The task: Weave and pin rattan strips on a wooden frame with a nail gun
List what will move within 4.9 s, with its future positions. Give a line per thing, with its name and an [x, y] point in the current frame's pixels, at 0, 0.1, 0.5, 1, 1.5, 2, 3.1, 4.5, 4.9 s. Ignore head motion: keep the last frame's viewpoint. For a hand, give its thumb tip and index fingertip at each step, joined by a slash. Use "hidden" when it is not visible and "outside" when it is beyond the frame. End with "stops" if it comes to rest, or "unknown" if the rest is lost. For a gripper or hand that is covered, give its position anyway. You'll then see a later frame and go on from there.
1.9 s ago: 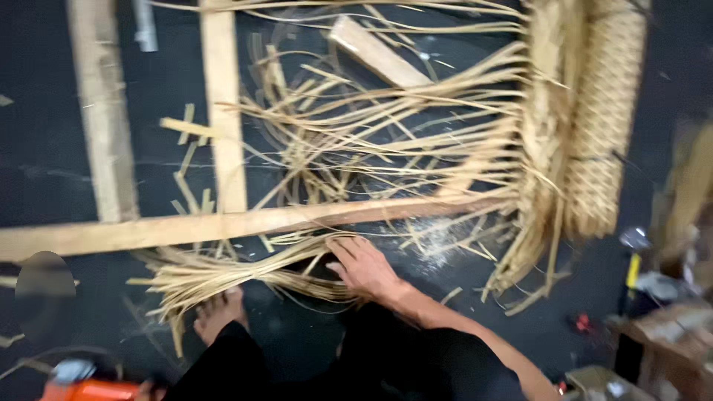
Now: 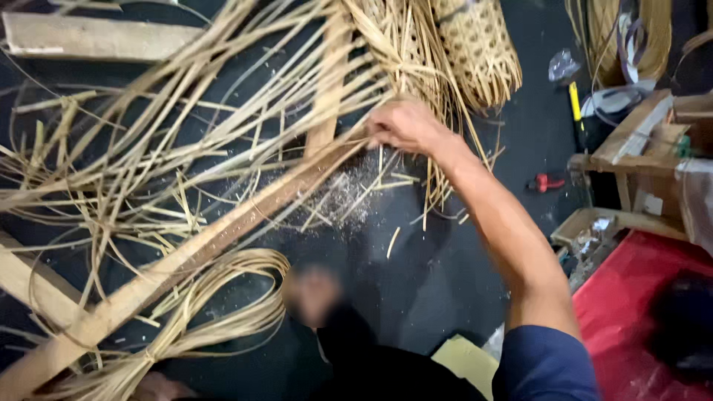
tied looped bundle of rattan strips: [206, 317] [206, 317] [206, 317] [204, 311] [254, 331] [348, 232] [444, 261] [403, 256] [403, 256]
bunch of long rattan strips: [334, 156] [335, 161] [387, 112] [373, 120] [328, 145] [316, 149] [291, 186] [187, 244] [209, 229]
right hand: [369, 143]/[379, 138] [342, 171]/[343, 172] [264, 260]/[257, 260] [282, 282]/[294, 251] [339, 314]/[323, 290] [442, 247]/[444, 229] [456, 298]/[449, 289] [233, 199]/[228, 191] [119, 295]/[128, 287]

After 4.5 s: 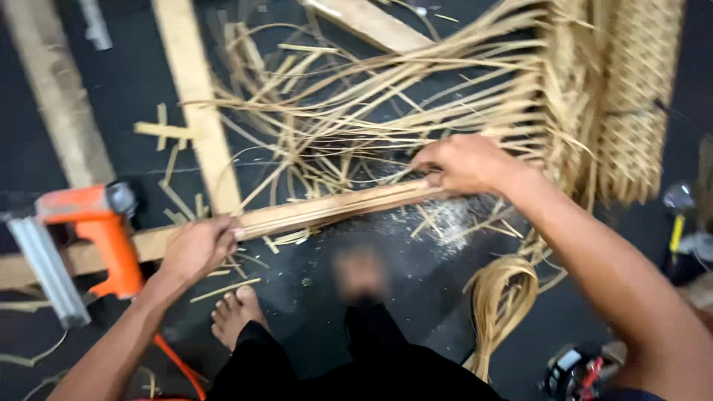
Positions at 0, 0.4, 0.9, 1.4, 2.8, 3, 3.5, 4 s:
orange pneumatic nail gun: [84, 236] [84, 236] [84, 236] [84, 236] [394, 302] [348, 312] [337, 325] [290, 293]
orange air hose: [178, 362] [178, 362] [178, 362] [178, 362] [265, 388] [250, 214] [162, 305] [166, 387]
bunch of long rattan strips: [356, 200] [376, 197] [295, 216] [354, 206] [360, 193] [363, 194] [361, 195] [348, 190]
left hand: [233, 232]/[238, 234] [228, 231]/[228, 237] [224, 236]/[223, 242] [239, 232]/[233, 235] [218, 228]/[220, 233] [215, 227]/[219, 230] [212, 224]/[211, 228] [210, 222]/[207, 227]
right hand: [423, 183]/[414, 175] [291, 215]/[294, 212] [220, 185]/[217, 172] [52, 280]/[111, 240] [365, 314]/[365, 322] [325, 335]/[328, 343] [330, 357]/[315, 306] [258, 329]/[276, 338]

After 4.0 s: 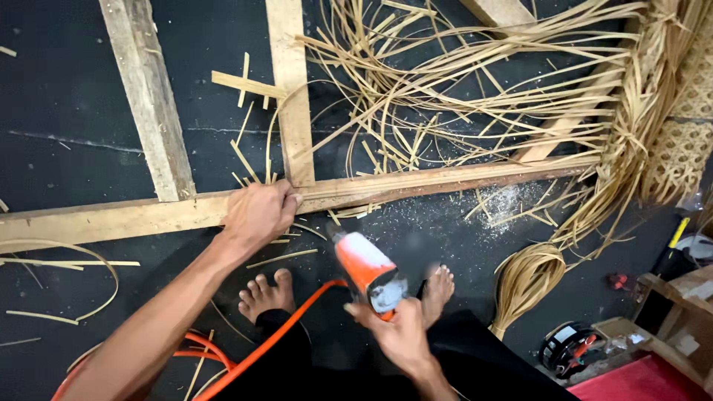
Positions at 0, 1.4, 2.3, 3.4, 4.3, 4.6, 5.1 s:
orange pneumatic nail gun: [368, 273] [342, 254] [339, 260] [340, 245] [339, 241] [336, 237] [348, 237]
orange air hose: [251, 356] [252, 335] [265, 306] [216, 337] [211, 337] [205, 335] [200, 336]
right hand: [350, 309]/[368, 319] [328, 282]/[340, 293] [331, 288]/[340, 301] [323, 272]/[334, 290] [322, 271]/[335, 286] [320, 267]/[331, 291] [325, 267]/[334, 293]

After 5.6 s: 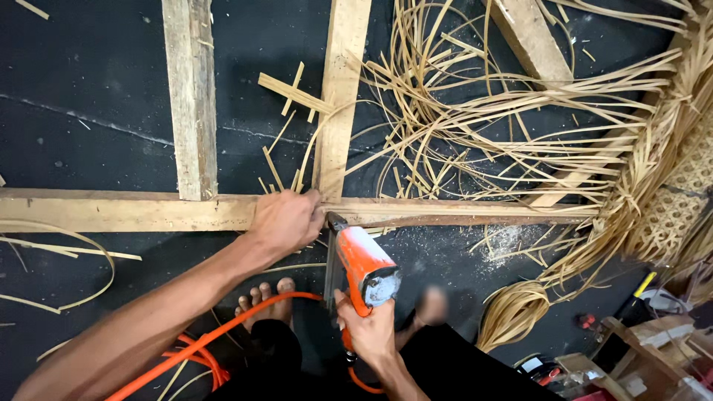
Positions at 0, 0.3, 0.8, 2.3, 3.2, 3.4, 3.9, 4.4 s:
orange pneumatic nail gun: [362, 267] [361, 266] [393, 284] [471, 281] stops
orange air hose: [200, 343] [200, 344] [203, 349] [299, 291] stops
bunch of long rattan strips: [457, 208] [456, 208] [455, 215] [496, 217] stops
bunch of long rattan strips: hidden hidden hidden [572, 189] [506, 222] [579, 224] [498, 211] [491, 205]
left hand: [314, 208]/[310, 210] [315, 208]/[308, 211] [311, 212]/[295, 219] [374, 259]/[394, 262] [501, 233]/[490, 226] [476, 236]/[480, 210] [363, 220]/[362, 222] [340, 205]/[344, 208]
right hand: [338, 293]/[345, 320] [338, 292]/[345, 316] [369, 308]/[376, 305] [594, 202]/[596, 200] [510, 231]/[508, 228] [474, 231]/[474, 226] [386, 212]/[384, 210] [370, 201]/[366, 201]

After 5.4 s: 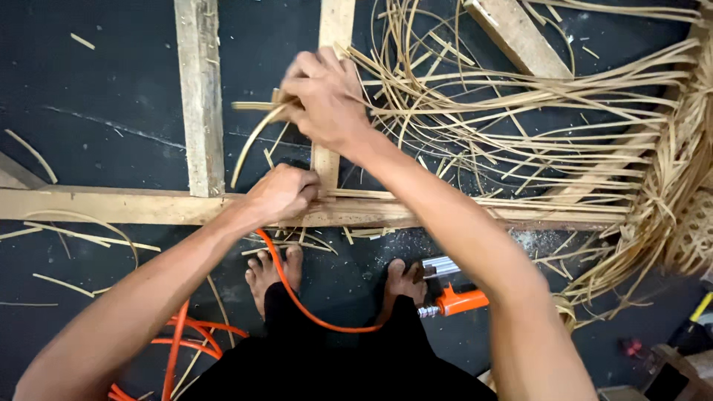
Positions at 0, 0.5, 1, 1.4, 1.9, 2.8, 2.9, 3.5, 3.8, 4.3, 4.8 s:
bunch of long rattan strips: [485, 203] [445, 201] [407, 199] [419, 199] [470, 200] [488, 204] stops
cross-shaped woven rattan scrap: [270, 107] [277, 73] [285, 34] hidden hidden hidden hidden hidden hidden hidden hidden
curved loose rattan strip: [254, 136] [254, 151] [253, 165] [253, 175] stops
left hand: [312, 189]/[313, 198] [289, 163]/[319, 158] [317, 194]/[304, 200] [318, 192]/[312, 198] [318, 191]/[309, 197] stops
right hand: [271, 118]/[283, 108] [256, 42]/[254, 63] [251, 3]/outside [336, 67]/[337, 61] [351, 209]/[356, 202] [355, 204]/[355, 202] [354, 205]/[357, 201] [352, 207]/[341, 198] [351, 206]/[340, 198] [352, 205]/[340, 197] [343, 203]/[353, 170]

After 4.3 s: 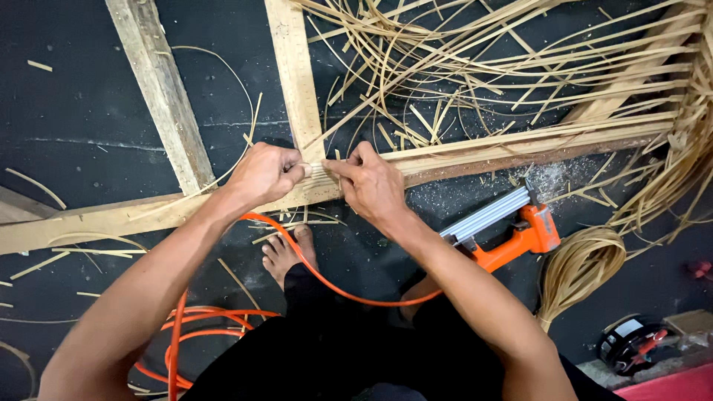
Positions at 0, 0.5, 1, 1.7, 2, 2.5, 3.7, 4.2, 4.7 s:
orange pneumatic nail gun: [510, 231] [510, 231] [499, 232] [450, 231] [373, 213] [362, 202] [362, 207] [383, 217] [464, 246]
orange air hose: [305, 263] [305, 263] [305, 263] [267, 260] [282, 290] [277, 292] [274, 291] [281, 290] [297, 273]
bunch of long rattan strips: [485, 140] [487, 142] [476, 146] [461, 145] [444, 143] [433, 142] [434, 140] [444, 143] [469, 146]
left hand: [303, 172]/[292, 178] [303, 172]/[293, 178] [305, 174]/[294, 180] [299, 171]/[299, 174] [306, 166]/[296, 174] [304, 166]/[295, 178] [306, 167]/[296, 179] [306, 171]/[297, 175] [317, 170]/[295, 175]
right hand: [341, 174]/[327, 168] [333, 174]/[332, 137] [468, 218]/[497, 203] [433, 265]/[443, 240] [361, 255]/[365, 257] [350, 244]/[351, 251] [347, 248]/[349, 258] [364, 248]/[372, 239] [483, 254]/[472, 247]

